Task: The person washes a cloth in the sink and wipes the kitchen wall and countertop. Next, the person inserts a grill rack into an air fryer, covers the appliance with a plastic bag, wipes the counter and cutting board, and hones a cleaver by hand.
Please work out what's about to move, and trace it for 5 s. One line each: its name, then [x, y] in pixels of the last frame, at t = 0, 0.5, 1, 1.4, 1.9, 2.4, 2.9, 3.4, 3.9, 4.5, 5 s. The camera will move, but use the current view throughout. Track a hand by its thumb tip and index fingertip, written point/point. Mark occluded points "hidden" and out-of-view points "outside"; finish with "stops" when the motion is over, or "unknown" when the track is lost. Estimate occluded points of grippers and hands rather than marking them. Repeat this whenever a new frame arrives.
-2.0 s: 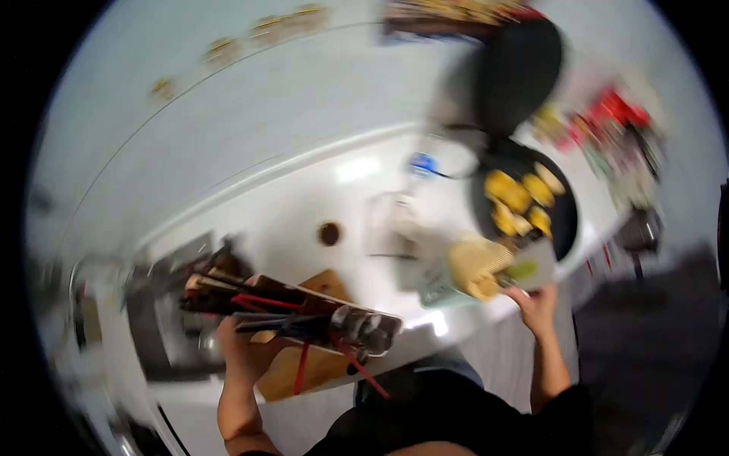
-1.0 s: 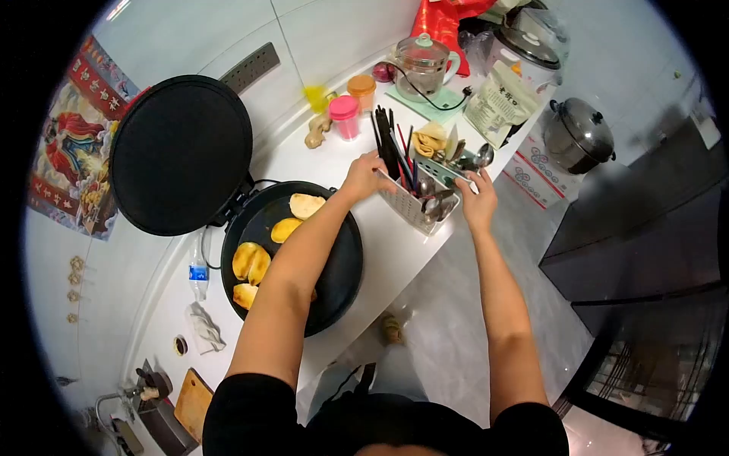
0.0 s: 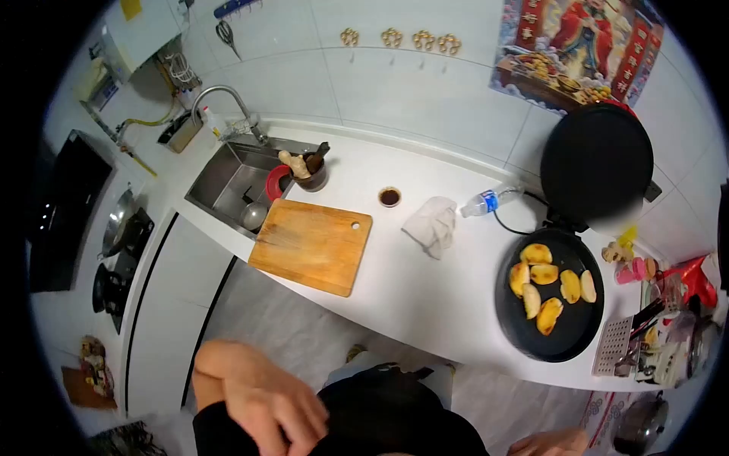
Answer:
white cloth: [432, 226] [432, 226] [424, 227] [452, 176] [413, 109] [448, 108] [447, 93] [362, 106] [360, 99] [389, 128] [374, 185]
small cup of dark sauce: [390, 197] [390, 197] [390, 197] [390, 197] [393, 201] [404, 230] [414, 240] stops
left hand: outside [194, 296]/[203, 288] [288, 248]/[267, 222] [363, 215]/[368, 180] [381, 209]/[391, 179] [395, 227]/[409, 205] [388, 246]/[409, 220] [308, 190]/[306, 175] [288, 208]/[287, 195] [254, 203]/[252, 198] [254, 205]/[252, 207]
right hand: outside [450, 419]/[420, 432] [415, 224]/[426, 205] [447, 171]/[446, 154] [404, 113]/[403, 94] [442, 112]/[438, 94] [439, 96]/[447, 78] [356, 110]/[344, 101] [358, 103]/[346, 92] [385, 131]/[372, 127] [376, 185]/[374, 168]

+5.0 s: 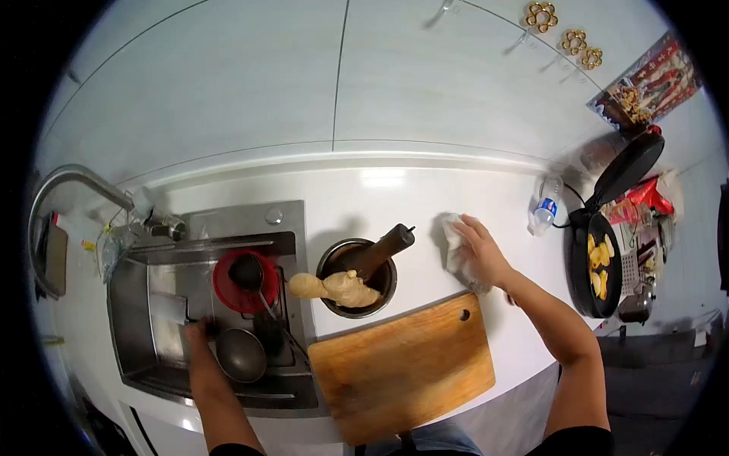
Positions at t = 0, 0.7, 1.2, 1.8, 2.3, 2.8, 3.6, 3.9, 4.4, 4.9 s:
cleaver with black handle: [174, 310] [175, 367] [520, 143] [485, 91] [476, 93] [476, 89] [481, 94] [477, 99] [479, 92] [483, 84]
left hand: [201, 314]/[197, 317] [212, 408]/[210, 406] [506, 300]/[491, 268] [451, 72]/[444, 70] [441, 72]/[440, 71] [441, 65]/[446, 64] [445, 72]/[448, 72] [424, 88]/[425, 85] [423, 76]/[423, 76] [441, 70]/[440, 68]
right hand: [467, 252]/[456, 227] [468, 299]/[458, 271] [518, 251]/[514, 204] [513, 98]/[519, 93] [502, 102]/[511, 97] [501, 100]/[512, 94] [499, 102]/[511, 97] [497, 104]/[510, 98] [499, 100]/[514, 96] [499, 96]/[513, 93]

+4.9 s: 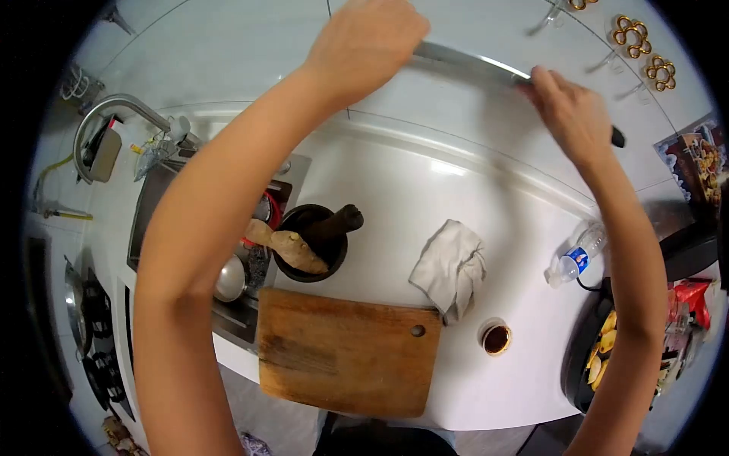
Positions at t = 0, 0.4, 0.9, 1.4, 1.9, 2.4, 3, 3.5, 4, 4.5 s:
cleaver with black handle: [484, 65] [496, 64] [489, 76] [496, 61] [486, 70] [491, 58] [480, 88] [480, 78] [483, 63] [469, 95]
left hand: [408, 39]/[406, 36] [428, 51]/[431, 47] [440, 58]/[440, 56] [426, 63]/[438, 55] [429, 64]/[430, 60] [431, 54]/[435, 50] [428, 72]/[429, 72] [424, 68]/[424, 64] [420, 56]/[423, 54] [422, 78]/[423, 76]
right hand: [519, 89]/[539, 88] [524, 84]/[544, 84] [509, 94]/[517, 83] [518, 82]/[530, 75] [516, 81]/[522, 76] [523, 72]/[531, 68] [511, 99]/[510, 92] [512, 100]/[510, 91] [517, 86]/[513, 74] [501, 107]/[502, 101]

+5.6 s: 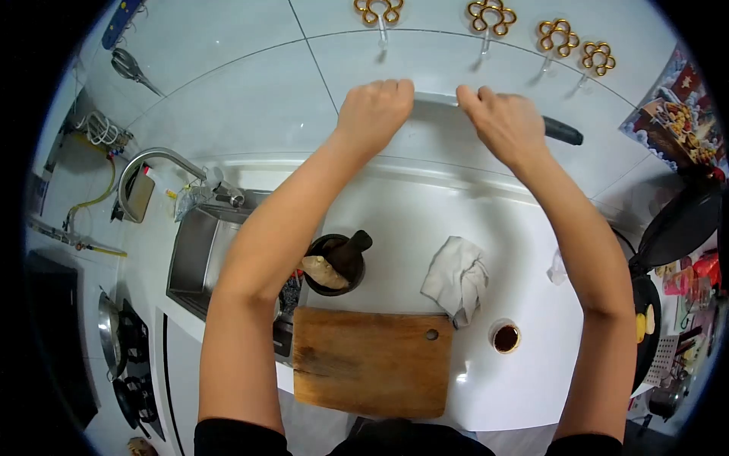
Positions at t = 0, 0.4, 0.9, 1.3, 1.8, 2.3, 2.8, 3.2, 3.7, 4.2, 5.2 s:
cleaver with black handle: [442, 100] [442, 114] [444, 110] [445, 109] [437, 146] [456, 132] [482, 131] [508, 151] [552, 136] [555, 122] [404, 314]
left hand: [392, 105]/[395, 102] [393, 113]/[396, 110] [397, 114]/[400, 111] [401, 111]/[401, 106] [401, 139]/[404, 138] [413, 129]/[414, 134] [445, 124]/[444, 130] [472, 143]/[472, 151] [508, 127]/[510, 134] [516, 115]/[517, 112] [348, 382]/[337, 360]
right hand: [474, 113]/[467, 104] [472, 123]/[470, 118] [476, 120]/[471, 113] [483, 119]/[476, 111] [466, 148]/[460, 140] [484, 138]/[478, 131] [510, 141]/[502, 134] [531, 158]/[524, 150] [568, 144]/[568, 140] [567, 135]/[573, 126] [450, 336]/[434, 326]

